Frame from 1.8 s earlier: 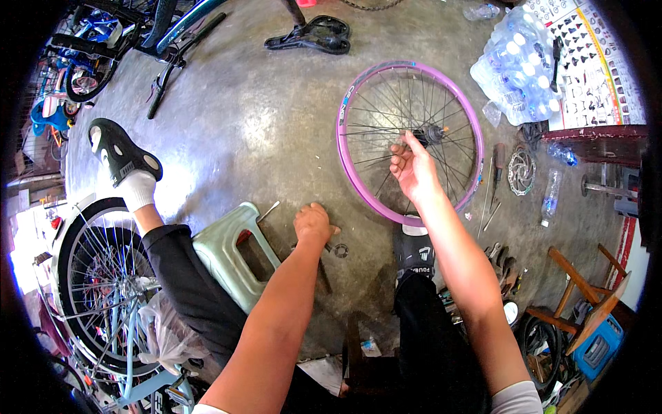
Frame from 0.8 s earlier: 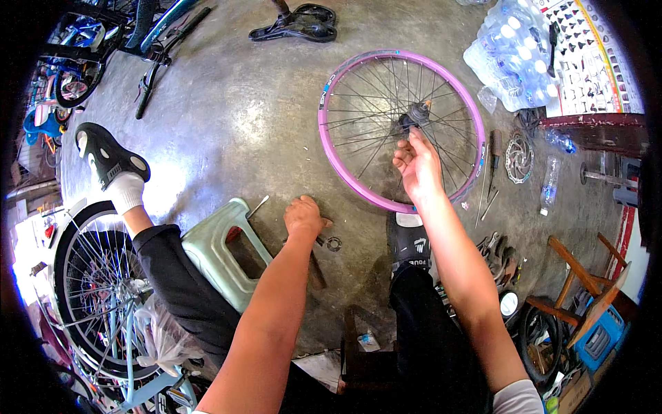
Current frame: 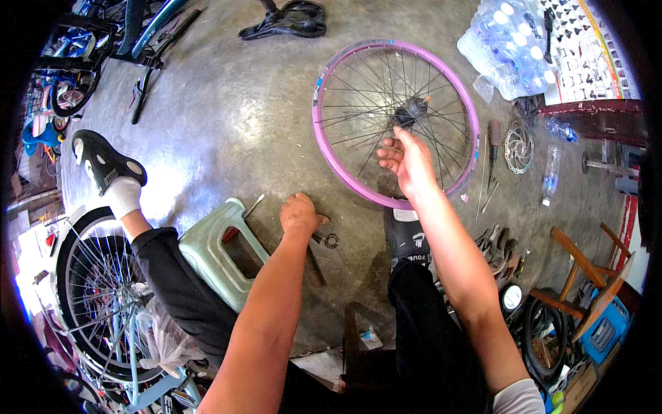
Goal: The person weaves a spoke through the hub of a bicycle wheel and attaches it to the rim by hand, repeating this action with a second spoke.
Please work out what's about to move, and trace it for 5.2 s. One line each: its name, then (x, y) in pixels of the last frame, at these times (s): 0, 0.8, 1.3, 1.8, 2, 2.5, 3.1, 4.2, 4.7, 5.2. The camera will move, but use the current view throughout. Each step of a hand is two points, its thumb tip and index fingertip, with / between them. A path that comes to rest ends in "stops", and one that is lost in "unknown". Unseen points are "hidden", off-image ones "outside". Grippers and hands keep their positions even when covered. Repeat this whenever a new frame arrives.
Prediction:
thin black spoke: (396, 130) (405, 147) (408, 149) (406, 150) (408, 150) (410, 150) (407, 147) (415, 158) stops
left hand: (325, 221)/(298, 204) (324, 221)/(296, 204) (361, 132)/(358, 127) (367, 121)/(367, 118) (371, 126)/(375, 122) (395, 155)/(386, 160) (402, 154)/(397, 157) (341, 208)/(335, 204) (415, 195)/(403, 191) (416, 188)/(405, 184)
right hand: (398, 129)/(393, 134) (411, 157)/(403, 165) (411, 167)/(404, 172) (409, 169)/(402, 174) (409, 169)/(402, 174) (413, 172)/(404, 173) (407, 175)/(409, 177) (413, 178)/(413, 180) (425, 187)/(419, 182) (423, 193)/(416, 190)

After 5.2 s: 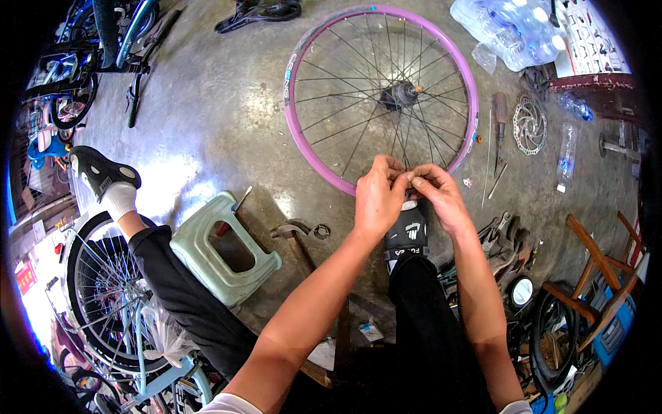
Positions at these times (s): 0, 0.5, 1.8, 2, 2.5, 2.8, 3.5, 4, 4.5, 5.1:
left hand: (408, 173)/(396, 169) (403, 164)/(393, 163) (419, 159)/(422, 162) stops
right hand: (416, 179)/(410, 176) (433, 177)/(429, 175) (453, 188)/(451, 185) (445, 187)/(443, 183) (440, 189)/(440, 183) (438, 190)/(438, 184) (438, 190)/(440, 184) stops

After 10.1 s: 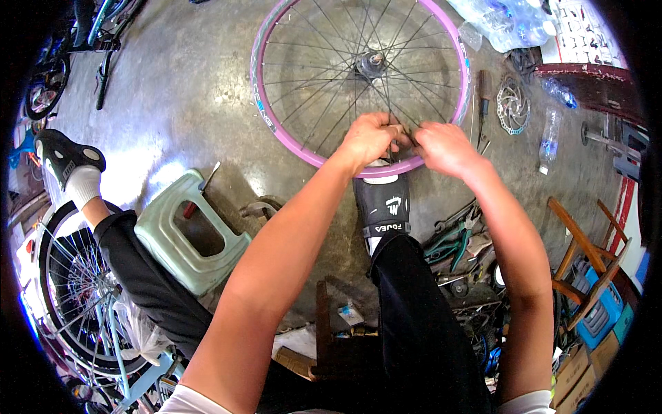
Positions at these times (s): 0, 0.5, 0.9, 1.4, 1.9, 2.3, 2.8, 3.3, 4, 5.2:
thin black spoke: hidden hidden hidden hidden hidden hidden hidden hidden (386, 86) (410, 105)
left hand: (401, 129)/(404, 133) (400, 128)/(403, 132) (401, 128)/(404, 132) (400, 129)/(403, 131) (326, 162)/(319, 147) (310, 140)/(303, 132) (347, 176)/(334, 159) (404, 144)/(396, 132) (394, 122)/(389, 103) (421, 129)/(415, 131)
right hand: (417, 153)/(425, 145) (420, 152)/(425, 144) (419, 152)/(428, 144) (419, 153)/(427, 146) (437, 156)/(446, 140) (434, 150)/(432, 142) (407, 182)/(407, 165) (431, 168)/(427, 165) (443, 136)/(437, 135) (441, 158)/(438, 151)

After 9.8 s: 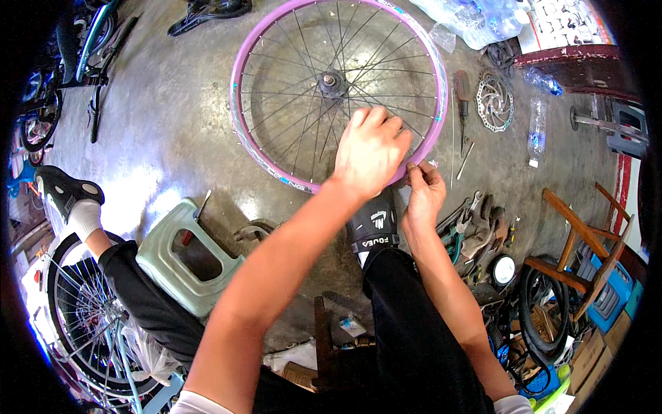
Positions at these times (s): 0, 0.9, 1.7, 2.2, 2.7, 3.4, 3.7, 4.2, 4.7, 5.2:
left hand: (397, 147)/(399, 141) (398, 142)/(403, 141) (406, 151)/(410, 147) (409, 151)/(411, 147) (408, 152)/(408, 150) (406, 154)/(408, 152) (407, 153)/(408, 150) (406, 155)/(406, 152) (405, 158)/(407, 153) (395, 156)/(400, 145)
right hand: (410, 164)/(411, 160) (413, 163)/(414, 157) (413, 162)/(414, 157) (413, 163)/(417, 157) (412, 163)/(418, 157) (410, 164)/(417, 158) (410, 165)/(417, 159) (408, 166)/(415, 160) (406, 168)/(417, 159) (400, 170)/(426, 151)

